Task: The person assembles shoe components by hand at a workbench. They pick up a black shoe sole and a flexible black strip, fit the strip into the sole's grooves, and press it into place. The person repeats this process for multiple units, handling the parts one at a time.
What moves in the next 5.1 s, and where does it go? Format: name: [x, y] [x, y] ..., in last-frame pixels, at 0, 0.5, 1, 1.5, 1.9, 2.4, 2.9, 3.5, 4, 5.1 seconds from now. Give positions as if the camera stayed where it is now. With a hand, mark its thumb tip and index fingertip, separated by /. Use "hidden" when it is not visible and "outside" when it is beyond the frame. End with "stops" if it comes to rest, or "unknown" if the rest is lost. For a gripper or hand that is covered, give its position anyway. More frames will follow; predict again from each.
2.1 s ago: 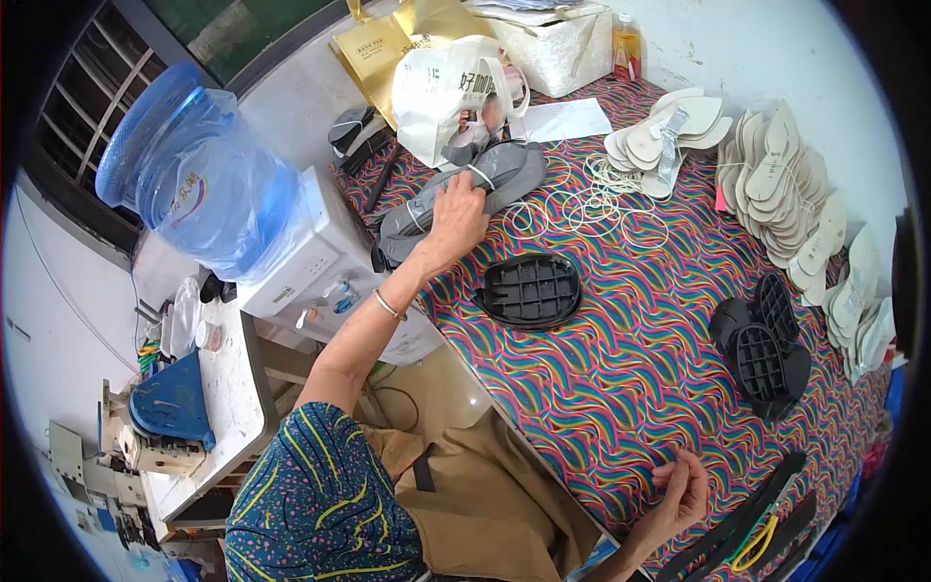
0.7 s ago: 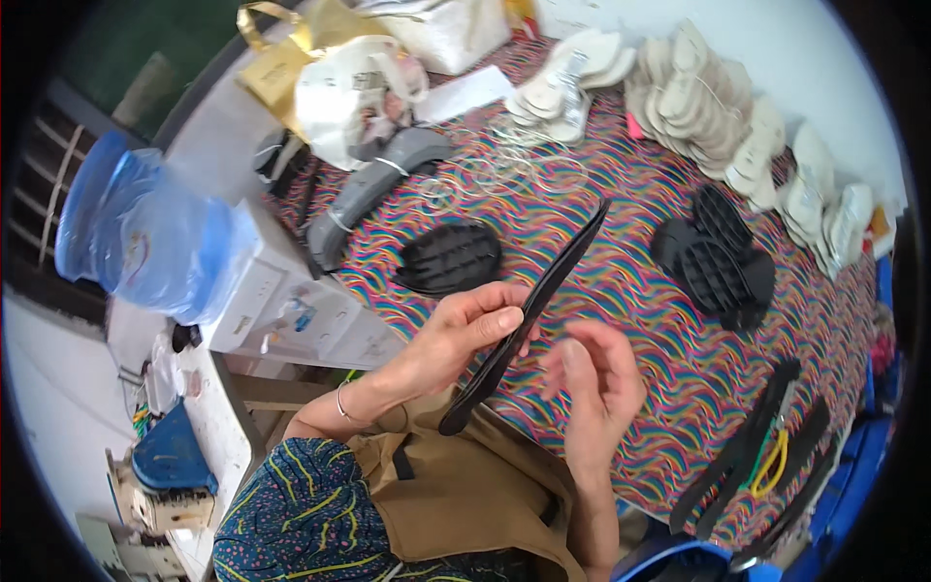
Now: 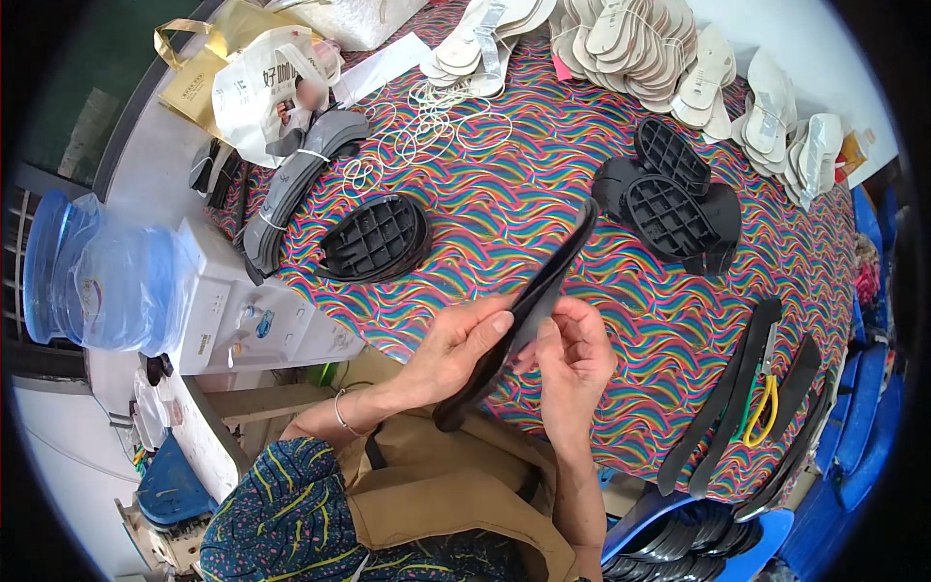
flexible black strip: [532, 317] [639, 375] [626, 351] [569, 362] [625, 441] [657, 353] [656, 355] [673, 361] [649, 422] [686, 439]
flexible black strip: [524, 308] [287, 146] [339, 197] [339, 197] [339, 197] [339, 197] [339, 197] [339, 197] hidden hidden
black gridded shoe sole: [668, 217] [668, 217] [668, 217] [668, 217] [668, 217] [674, 224] [606, 121] [590, 286] [544, 417] [576, 377]
left hand: [508, 316]/[530, 320] [268, 192]/[269, 166] [495, 381]/[519, 384] [573, 309]/[590, 313] [629, 425]/[637, 429] [662, 272]/[686, 215] [571, 77]/[598, 85] [551, 202]/[620, 234] [596, 350]/[615, 415] [589, 369]/[598, 338]
right hand: [536, 327]/[547, 306] [657, 367]/[663, 357] [662, 372]/[667, 362] [669, 514]/[595, 470] [664, 402]/[646, 380] [716, 253]/[714, 260] [721, 255]/[701, 286] [735, 265]/[727, 264] [612, 427]/[617, 394] [664, 438]/[668, 420]

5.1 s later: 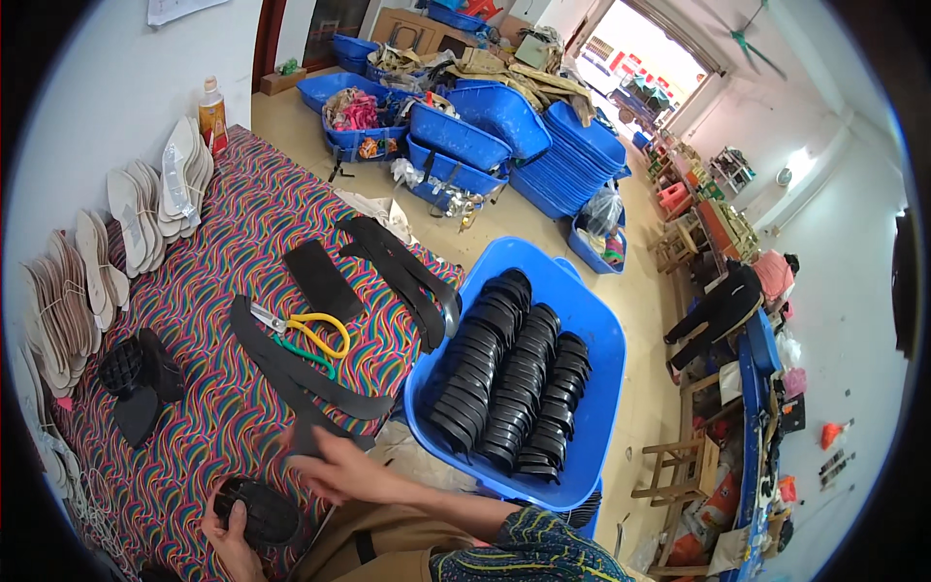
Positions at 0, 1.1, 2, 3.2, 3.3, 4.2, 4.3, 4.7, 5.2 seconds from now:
flexible black strip: [308, 432] [272, 455] [263, 447] [271, 460] [271, 457] [276, 451] [274, 449] [273, 448] [267, 451]
black gridded shoe sole: [256, 511] [245, 517] [235, 506] [244, 523] [245, 521] [238, 509] [238, 509] [239, 507] [244, 506]
left hand: [240, 506]/[228, 485] [216, 520]/[205, 492] [211, 510]/[207, 489] [222, 521]/[217, 498] [222, 520]/[219, 498] [244, 492]/[241, 477] stops
right hand: [293, 461]/[291, 446] [275, 467]/[284, 473] [268, 458]/[279, 463] [276, 469]/[280, 467] [277, 468]/[281, 465] [280, 458]/[277, 450] [279, 458]/[271, 446] [279, 458]/[269, 446] [275, 462]/[262, 449]

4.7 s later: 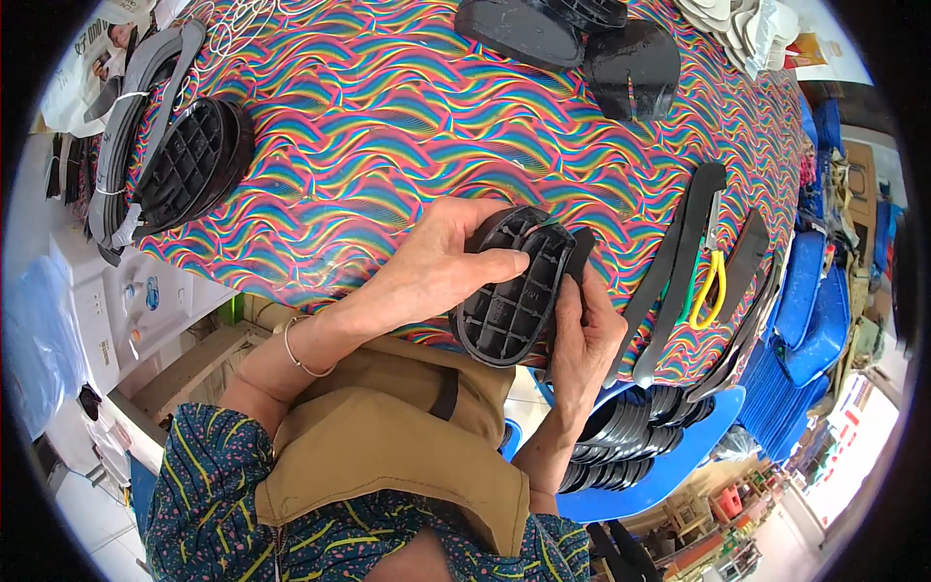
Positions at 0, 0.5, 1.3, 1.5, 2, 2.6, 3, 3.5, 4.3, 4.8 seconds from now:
flexible black strip: [575, 268] [573, 265] [557, 301] [558, 310] [572, 334] [516, 313] [478, 339] [471, 343] [480, 384] [475, 376]
black gridded shoe sole: [511, 285] [510, 284] [508, 238] [509, 250] [523, 303] [453, 294] [437, 321] [434, 322] [443, 333] [449, 327]
left hand: [529, 265]/[539, 248] [526, 259]/[540, 243] [515, 210]/[535, 183] [514, 211]/[533, 186] [522, 250]/[525, 202] [471, 302]/[435, 270] [442, 349]/[457, 270] [445, 346]/[464, 259] [440, 390]/[465, 310] [439, 390]/[456, 295]
right hand: [567, 282]/[570, 255] [565, 282]/[569, 252] [546, 322]/[535, 310] [544, 331]/[534, 320] [558, 353]/[558, 322] [539, 325]/[558, 295] [508, 343]/[518, 325] [495, 344]/[507, 329] [500, 414]/[521, 404] [497, 381]/[512, 370]

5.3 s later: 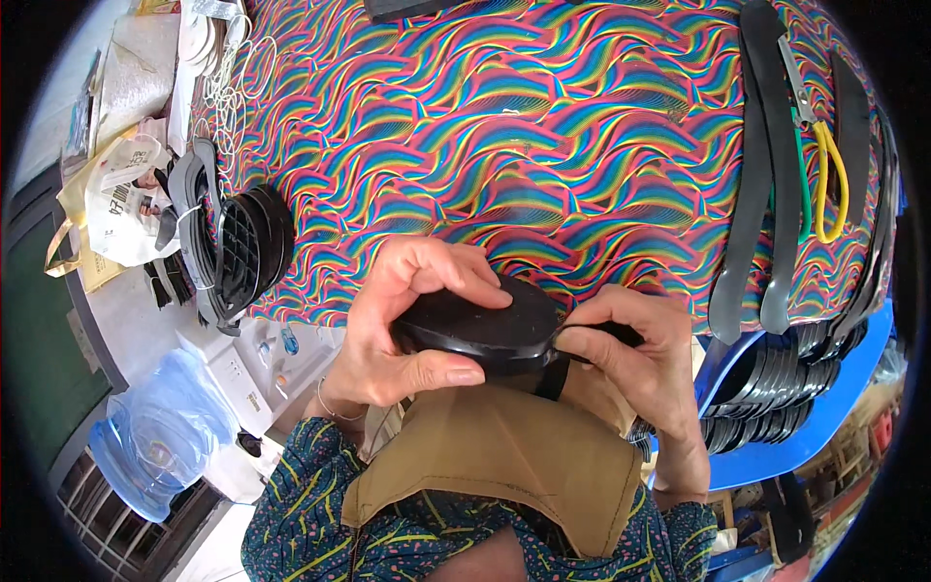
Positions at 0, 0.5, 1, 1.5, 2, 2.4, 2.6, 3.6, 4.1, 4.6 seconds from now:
flexible black strip: [524, 367] [527, 332] [523, 315] [483, 402] [415, 333] [430, 263] [443, 251] [636, 198] [634, 251] [608, 235]
black gridded shoe sole: [477, 327] [492, 331] [499, 315] [431, 439] [411, 417] [432, 383] [445, 374] [639, 309] [601, 302] [590, 325]
left hand: [487, 384]/[458, 266] [480, 363]/[510, 303] [469, 310]/[529, 302] [440, 422]/[424, 400] [407, 388]/[328, 333] [416, 341]/[342, 261] [436, 332]/[357, 250] [605, 317]/[583, 198] [584, 319]/[551, 247] [599, 303]/[582, 216]
right hand: [565, 338]/[568, 331] [556, 320]/[563, 318] [538, 299]/[553, 295] [594, 404]/[611, 361] [593, 390]/[608, 359] [564, 374]/[579, 354] [572, 357]/[585, 341] [705, 330]/[664, 248] [653, 314]/[643, 258] [670, 284]/[668, 239]

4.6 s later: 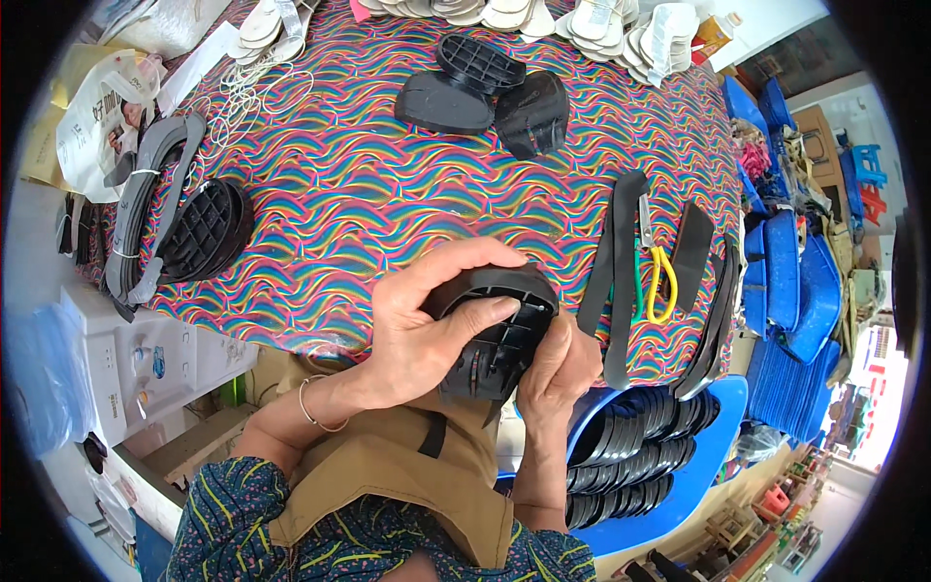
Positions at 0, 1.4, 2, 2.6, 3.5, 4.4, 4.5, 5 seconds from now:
flexible black strip: [512, 281] [503, 302] [514, 312] [511, 298] [518, 268] [510, 253] [511, 250] [491, 255]
black gridded shoe sole: [495, 335] [485, 358] [483, 368] [474, 365] [492, 325] [491, 296] [488, 293] [478, 266]
left hand: [509, 306]/[511, 256] [533, 348]/[539, 267] [520, 341]/[548, 290] [504, 326]/[538, 276] [484, 290]/[509, 258] [454, 276]/[480, 238] [455, 269]/[478, 229] [439, 261]/[462, 216]
right hand: [542, 320]/[541, 297] [525, 311]/[525, 302] [522, 323]/[521, 312] [523, 307]/[522, 299] [542, 281]/[553, 269] [537, 271]/[557, 257] [534, 272]/[558, 257] [533, 294]/[563, 255]

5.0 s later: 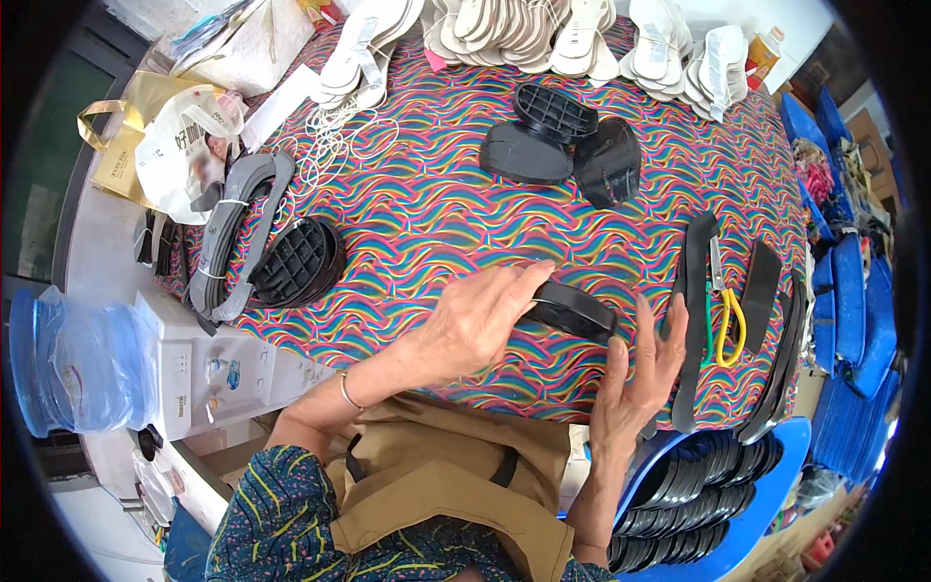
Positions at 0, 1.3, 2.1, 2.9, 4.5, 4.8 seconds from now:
flexible black strip: [573, 303] [549, 294] [589, 267] [576, 305] [562, 302] [563, 305]
black gridded shoe sole: [561, 313] [539, 302] [570, 302] [561, 309] [550, 306] [550, 308]
left hand: [525, 307]/[549, 267] [526, 301]/[522, 275] [564, 306]/[559, 260] [528, 308]/[575, 279] [548, 305]/[582, 284] [546, 306]/[575, 287]
right hand: [610, 340]/[639, 304] [550, 315]/[570, 291] [620, 318]/[608, 295] [598, 314]/[599, 342] [570, 321]/[589, 327] [581, 338]/[596, 340]

